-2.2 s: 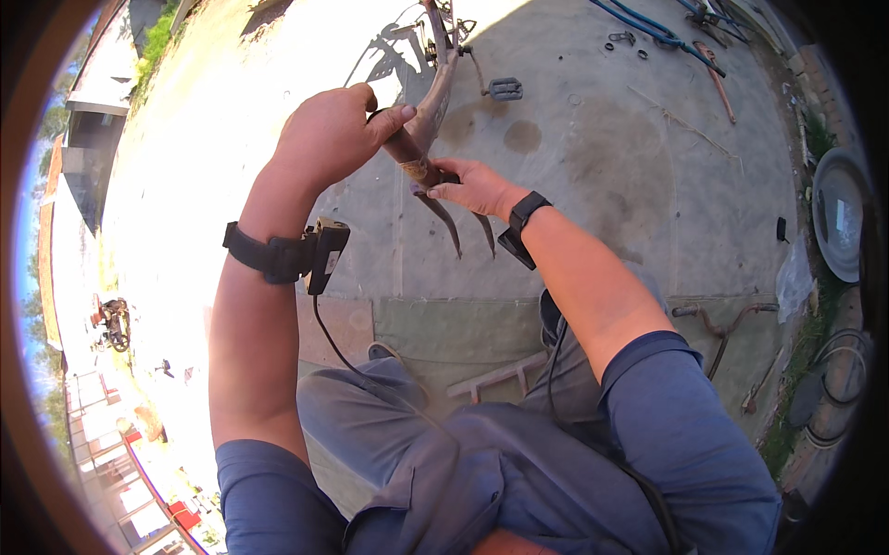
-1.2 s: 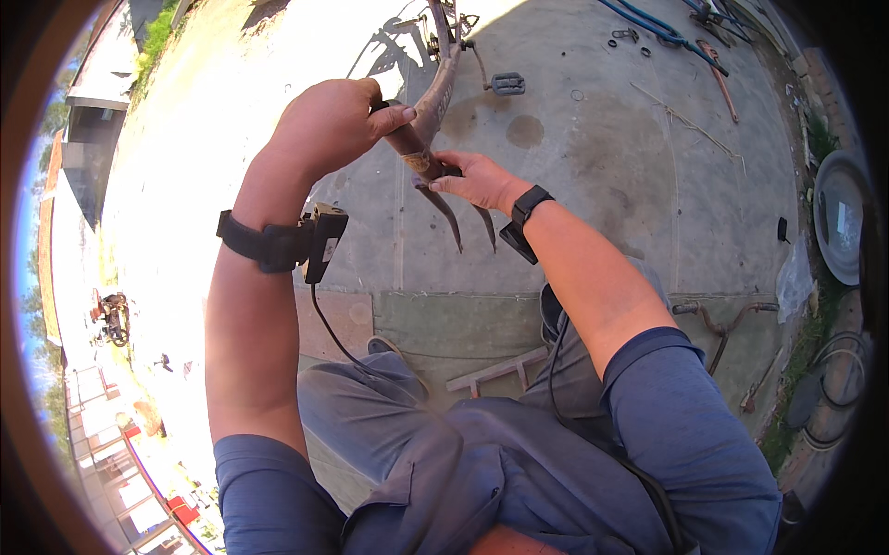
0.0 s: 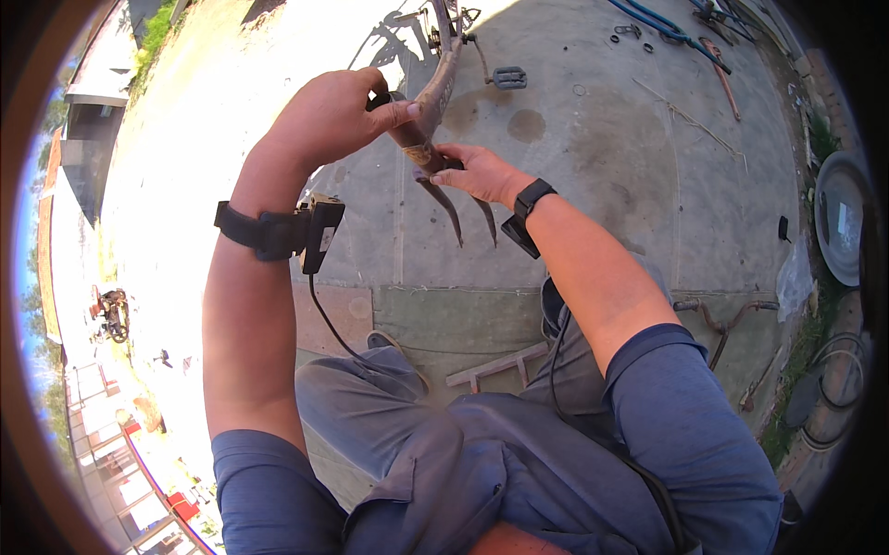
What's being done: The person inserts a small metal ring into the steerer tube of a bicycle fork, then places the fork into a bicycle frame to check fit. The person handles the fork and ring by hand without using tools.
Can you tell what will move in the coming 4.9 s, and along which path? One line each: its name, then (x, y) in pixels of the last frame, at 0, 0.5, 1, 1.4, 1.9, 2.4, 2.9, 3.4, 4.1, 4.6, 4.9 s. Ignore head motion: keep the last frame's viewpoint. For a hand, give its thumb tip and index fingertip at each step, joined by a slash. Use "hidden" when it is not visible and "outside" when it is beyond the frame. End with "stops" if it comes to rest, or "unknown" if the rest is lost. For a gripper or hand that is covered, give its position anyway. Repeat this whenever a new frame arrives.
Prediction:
left hand: (387, 117)/(382, 97) (388, 122)/(377, 103) (403, 120)/(388, 98) (400, 117)/(378, 107) (408, 117)/(374, 114) (414, 118)/(382, 107) (425, 90)/(408, 91) (428, 98)/(412, 91) (435, 99)/(409, 92) (432, 108)/(426, 92) (431, 98)/(409, 93)

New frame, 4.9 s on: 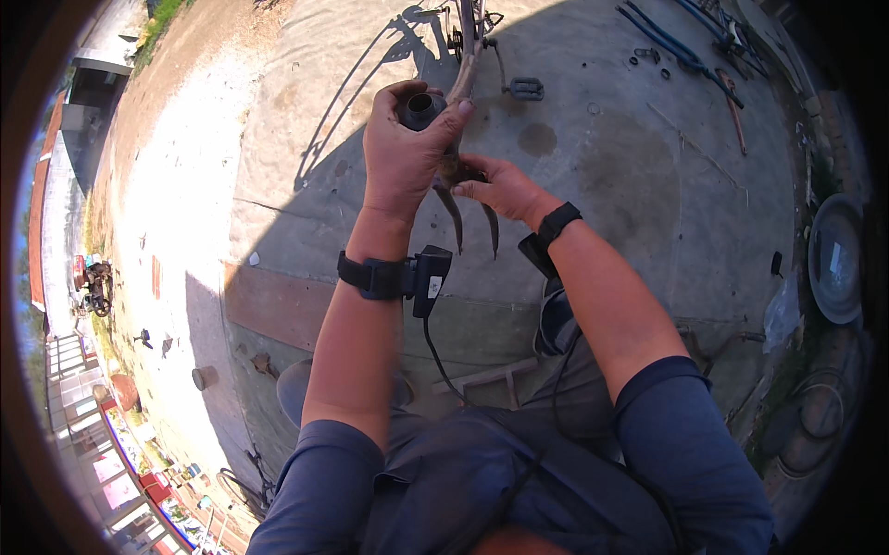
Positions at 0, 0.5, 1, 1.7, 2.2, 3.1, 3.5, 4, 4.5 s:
left hand: (465, 105)/(438, 96) (465, 115)/(456, 96) (468, 111)/(462, 96) (467, 111)/(451, 93) (466, 115)/(465, 97) (470, 104)/(442, 95) (472, 110)/(454, 92) (473, 118)/(466, 95) (470, 112)/(460, 96)

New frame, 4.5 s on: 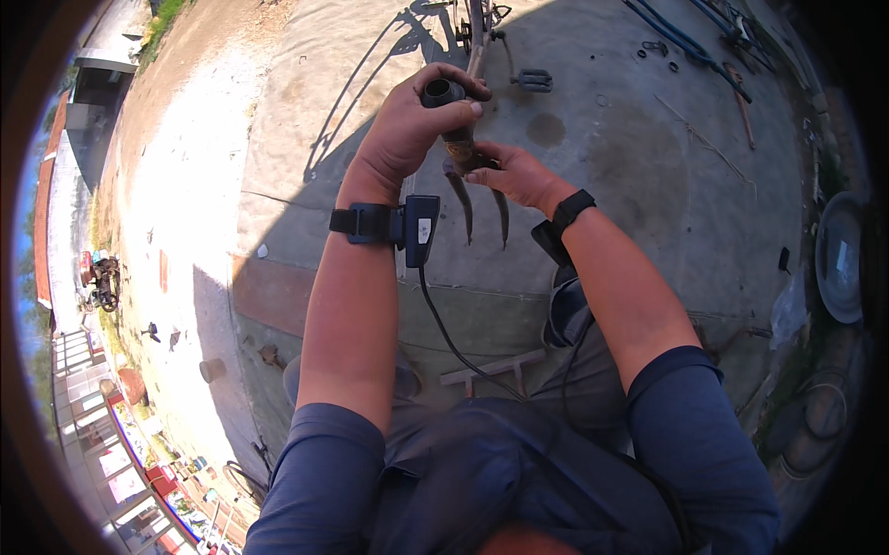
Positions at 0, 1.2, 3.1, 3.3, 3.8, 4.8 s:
rusty bicycle fork: (458, 183) (458, 183) (489, 188) (475, 186) (453, 191) (455, 191)
maroon GLOBAL bicycle frame: (476, 61) (474, 74) (491, 45) (490, 51) (473, 74) (471, 75)
small dark metal ring: (443, 96) (440, 97) (495, 85) (476, 88) (405, 104) (416, 102)
left hand: (479, 99)/(468, 84) (459, 110)/(440, 82) (533, 93)/(492, 78) (512, 92)/(485, 78) (441, 93)/(413, 86) (440, 118)/(396, 108)
right hand: (467, 176)/(459, 149) (465, 177)/(458, 148) (475, 177)/(476, 148) (470, 180)/(470, 151) (436, 184)/(437, 160) (437, 185)/(437, 158)

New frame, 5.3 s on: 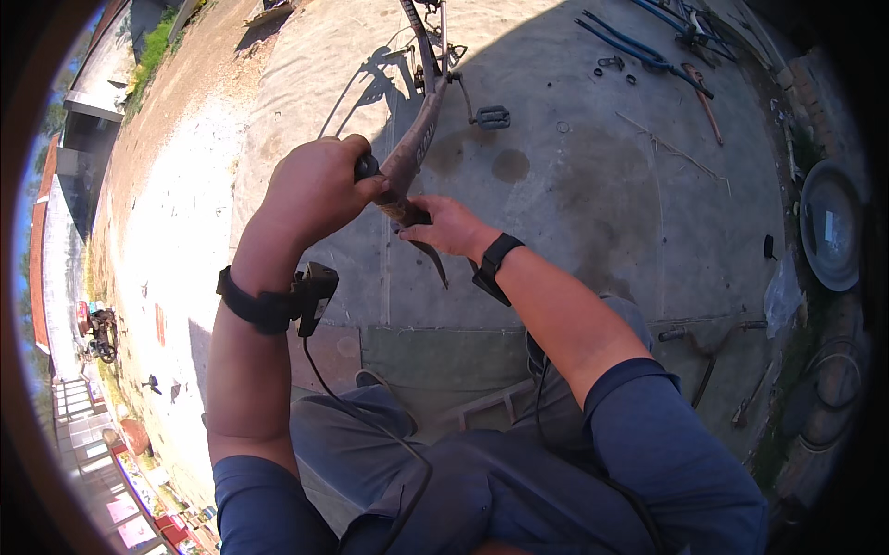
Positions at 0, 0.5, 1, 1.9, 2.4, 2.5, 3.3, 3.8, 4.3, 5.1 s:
rusty bicycle fork: (420, 240) (420, 240) (421, 240) (420, 240) (421, 241) (421, 241) (420, 241) (421, 241) (421, 240) (433, 222)
maroon GLOBAL bicycle frame: (420, 130) (419, 131) (420, 131) (419, 131) (419, 131) (420, 132) (421, 131) (418, 132) (420, 127) (436, 100)
small dark metal ring: (367, 168) (366, 165) (365, 164) (368, 171) (367, 168) (366, 168) (363, 170) (369, 168) (374, 165) (548, 182)
left hand: (379, 186)/(358, 165) (372, 181)/(354, 164) (371, 181)/(350, 168) (374, 184)/(371, 157) (380, 185)/(366, 169) (382, 183)/(364, 167) (394, 167)/(369, 164) (400, 165)/(390, 156) (405, 168)/(392, 142) (428, 221)/(407, 195)
right hand: (400, 236)/(400, 211) (402, 236)/(400, 209) (401, 236)/(400, 211) (399, 236)/(399, 212) (400, 235)/(400, 213) (400, 236)/(399, 213) (402, 236)/(400, 212) (406, 235)/(403, 213) (411, 236)/(407, 207) (434, 218)/(434, 197)

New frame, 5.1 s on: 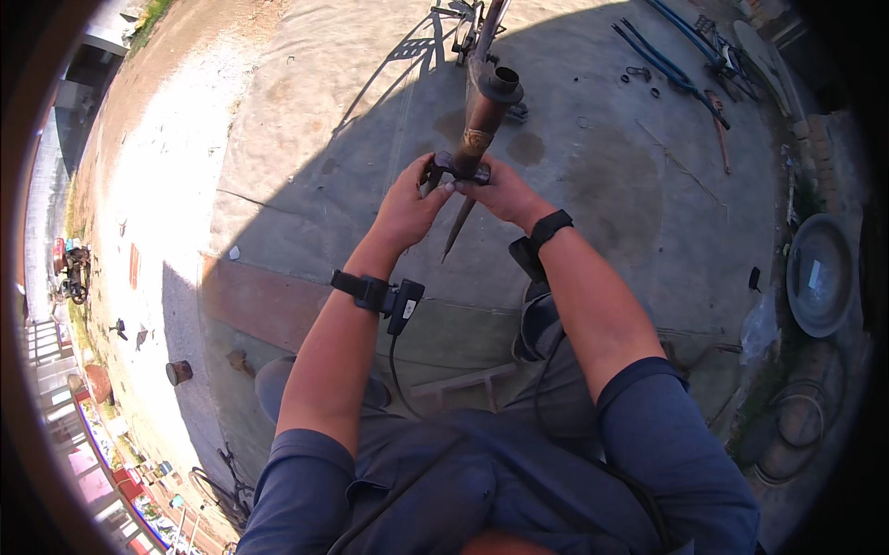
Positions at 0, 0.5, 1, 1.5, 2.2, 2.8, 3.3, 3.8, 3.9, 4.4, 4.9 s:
rusty bicycle fork: (451, 187) (456, 193) (438, 201) (424, 208) (420, 210) (413, 186) stops
maroon GLOBAL bicycle frame: (479, 67) (509, 106) (493, 119) (480, 125) (477, 127) (473, 107) stops
small dark metal ring: (501, 86) (501, 86) (501, 86) (501, 86) (567, 173) (578, 119) stops
left hand: (450, 186)/(429, 155) (431, 210)/(410, 185) (371, 294)/(359, 272) (383, 297)/(372, 278) (389, 297)/(378, 276) stops
right hand: (453, 183)/(454, 163) (486, 184)/(486, 175) (494, 187)/(494, 179) (513, 188)/(517, 183) (542, 180)/(555, 166) (552, 125)/(564, 115) (556, 133)/(558, 111) (551, 116)/(569, 126) (552, 118)/(570, 127) (563, 141)/(561, 105) (564, 145)/(563, 108)

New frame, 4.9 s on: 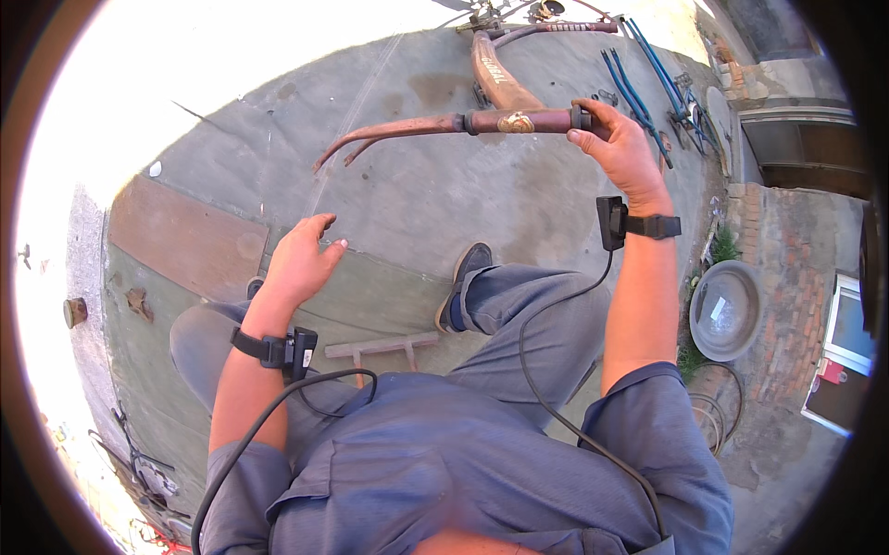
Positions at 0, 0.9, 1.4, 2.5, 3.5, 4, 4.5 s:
rusty bicycle fork: (400, 129) (394, 137) (409, 139) (426, 131) (420, 126) (422, 127) (399, 123)
maroon GLOBAL bicycle frame: (493, 75) (483, 83) (489, 94) (505, 94) (503, 93) (505, 91) (491, 83)
small dark metal ring: (578, 121) (572, 138) (580, 151) (607, 158) (609, 160) (615, 156) (580, 138)
left hand: (340, 243)/(328, 218) (362, 226)/(349, 188) (431, 153)/(416, 134) (449, 148)/(421, 136) (450, 143)/(421, 132) (454, 143)/(426, 131) (375, 117)/(360, 101)
right hand: (570, 134)/(574, 104) (554, 153)/(562, 117) (555, 162)/(567, 124) (578, 158)/(592, 125) (579, 141)/(586, 129) (588, 129)/(589, 128) (551, 116)/(562, 112)

